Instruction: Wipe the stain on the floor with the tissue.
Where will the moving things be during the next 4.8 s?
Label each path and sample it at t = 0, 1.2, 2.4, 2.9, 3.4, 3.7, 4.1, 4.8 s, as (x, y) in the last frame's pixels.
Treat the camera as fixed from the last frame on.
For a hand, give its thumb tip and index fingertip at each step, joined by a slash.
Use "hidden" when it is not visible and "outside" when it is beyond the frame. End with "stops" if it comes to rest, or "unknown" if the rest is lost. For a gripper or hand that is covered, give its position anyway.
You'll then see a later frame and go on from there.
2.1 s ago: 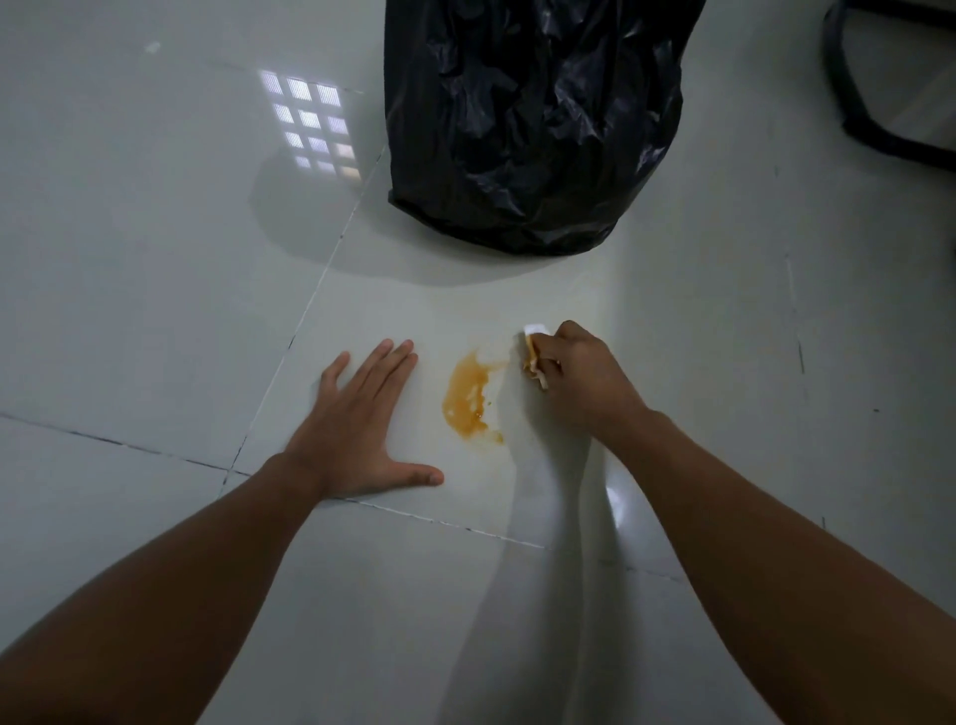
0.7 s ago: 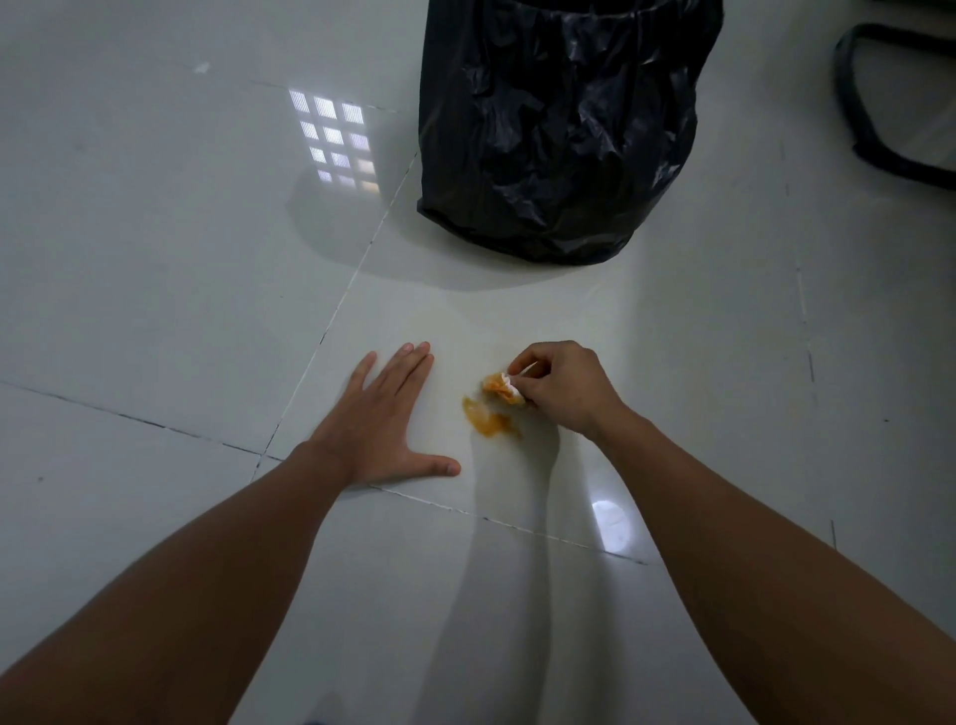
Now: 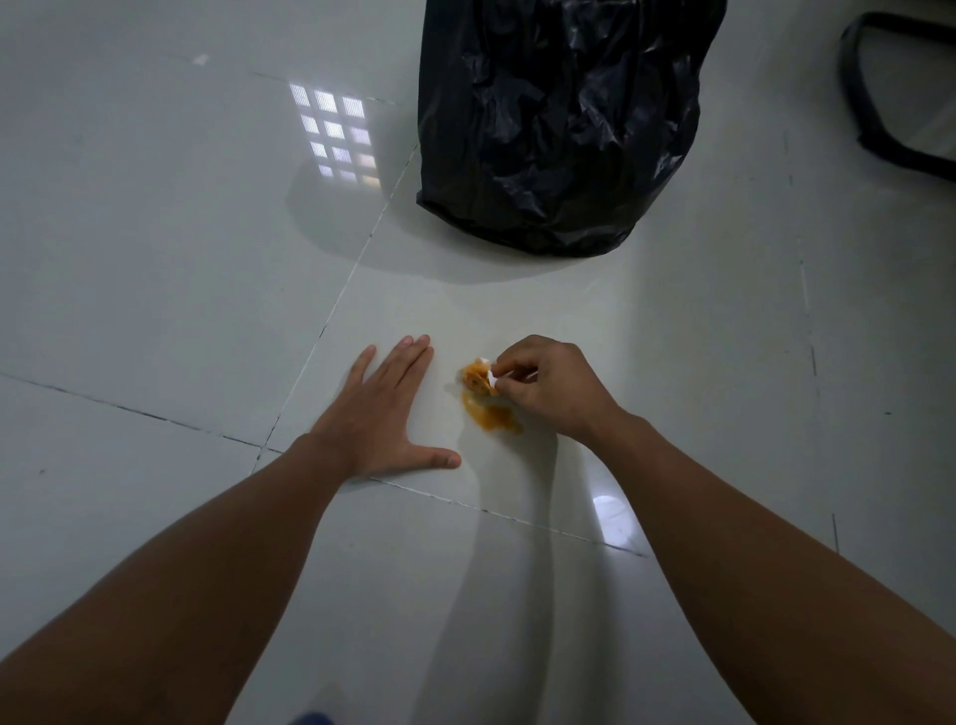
crumpled stained tissue: (480, 377) (462, 385) (470, 411) (529, 382) (517, 432) (524, 406) (554, 424) (622, 419)
left hand: (462, 453)/(427, 342) (461, 456)/(423, 343) (454, 476)/(425, 347) (455, 476)/(423, 346) (456, 477)/(424, 347) (457, 476)/(423, 348) (454, 476)/(421, 355) (449, 473)/(425, 376)
right hand: (497, 380)/(492, 374) (465, 384)/(460, 384) (476, 414)/(463, 401) (536, 387)/(526, 381) (539, 441)/(518, 434) (539, 413)/(520, 405) (572, 435)/(550, 419) (641, 433)/(623, 418)

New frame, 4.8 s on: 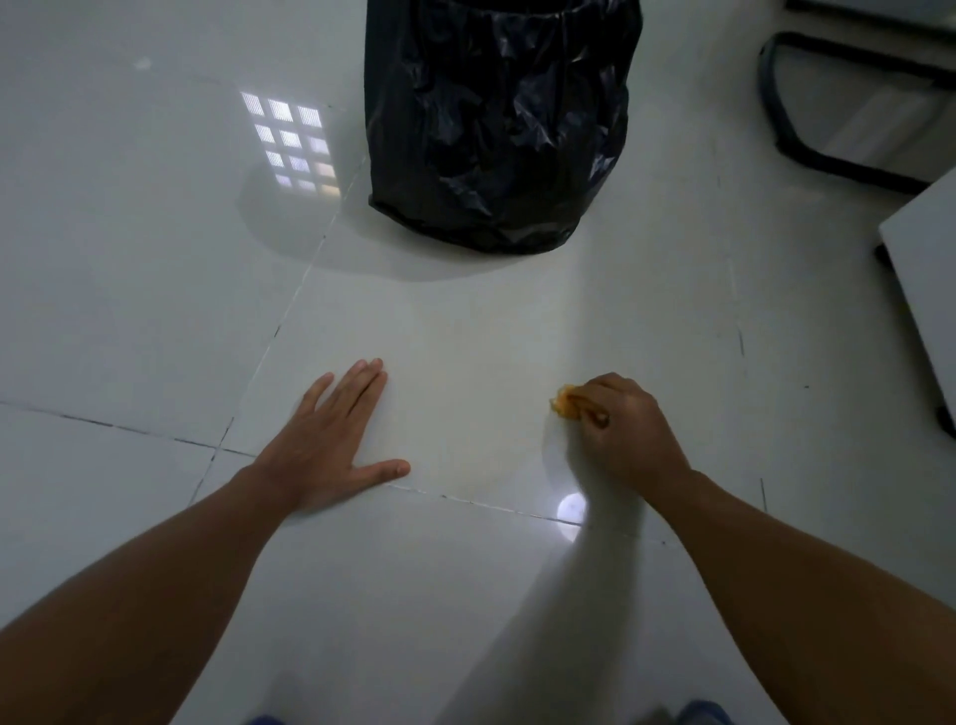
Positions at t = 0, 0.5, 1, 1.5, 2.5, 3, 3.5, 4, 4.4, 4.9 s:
crumpled stained tissue: (569, 402) (570, 395) (521, 367) (527, 453) (479, 322) (568, 388) (536, 419) (512, 382) (527, 375) (528, 370)
left hand: (405, 460)/(381, 370) (402, 428)/(375, 356) (398, 396)/(388, 342) (396, 394)/(389, 342) (396, 397)/(387, 345) (396, 398)/(385, 346) (396, 397)/(384, 346) (398, 397)/(385, 346) (398, 397)/(386, 347) (400, 379)/(388, 345)
right hand: (587, 414)/(570, 401) (580, 402)/(568, 396) (529, 374)/(517, 372) (541, 463)/(528, 451) (494, 323)/(490, 340) (586, 397)/(571, 382) (558, 434)/(541, 415) (531, 395)/(515, 382) (526, 381)/(531, 366) (530, 372)/(534, 363)

